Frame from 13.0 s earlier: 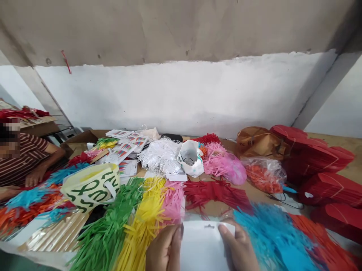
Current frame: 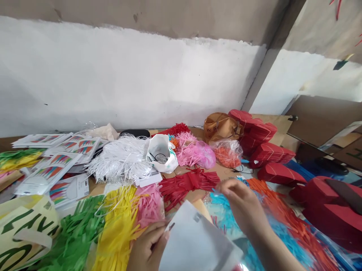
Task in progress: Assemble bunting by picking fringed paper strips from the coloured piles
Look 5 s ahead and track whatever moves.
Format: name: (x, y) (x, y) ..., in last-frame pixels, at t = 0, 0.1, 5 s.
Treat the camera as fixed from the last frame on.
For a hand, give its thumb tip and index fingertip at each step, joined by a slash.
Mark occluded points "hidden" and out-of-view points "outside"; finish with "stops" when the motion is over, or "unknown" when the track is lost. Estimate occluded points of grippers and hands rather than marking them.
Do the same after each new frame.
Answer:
white printed bunting package: (197, 242) (188, 227) hidden
brown cardboard sheet: (201, 209) (195, 194) (134, 239)
left hand: (172, 230)/(176, 232) (169, 227)/(171, 222) unknown
right hand: (216, 195)/(217, 196) (207, 215)/(208, 215) unknown

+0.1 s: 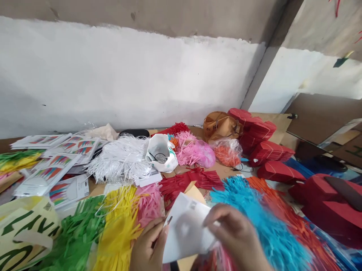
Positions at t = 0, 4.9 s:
brown cardboard sheet: (195, 195) (134, 241)

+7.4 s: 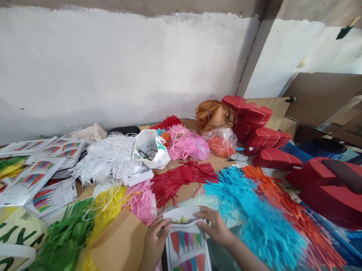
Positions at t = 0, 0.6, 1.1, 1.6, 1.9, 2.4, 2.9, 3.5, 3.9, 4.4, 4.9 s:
white printed bunting package: (187, 242) (187, 249) (187, 253) (189, 263) (191, 270) (192, 270) outside outside outside outside outside
left hand: (170, 224)/(170, 220) (169, 227)/(171, 227) (174, 227)/(174, 222) (175, 241)/(174, 235) (180, 243)/(180, 239) (171, 249)/(174, 240) (171, 256)/(170, 240) (170, 266)/(172, 243) (171, 270)/(176, 258) outside/(177, 256) (175, 270)/(177, 257)

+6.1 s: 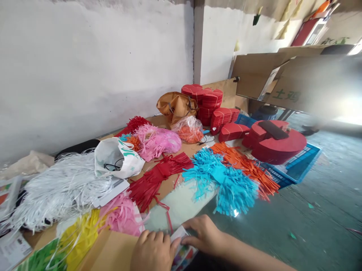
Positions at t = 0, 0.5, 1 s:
left hand: (174, 237)/(168, 240) (178, 236)/(184, 228) (178, 239)/(182, 230)

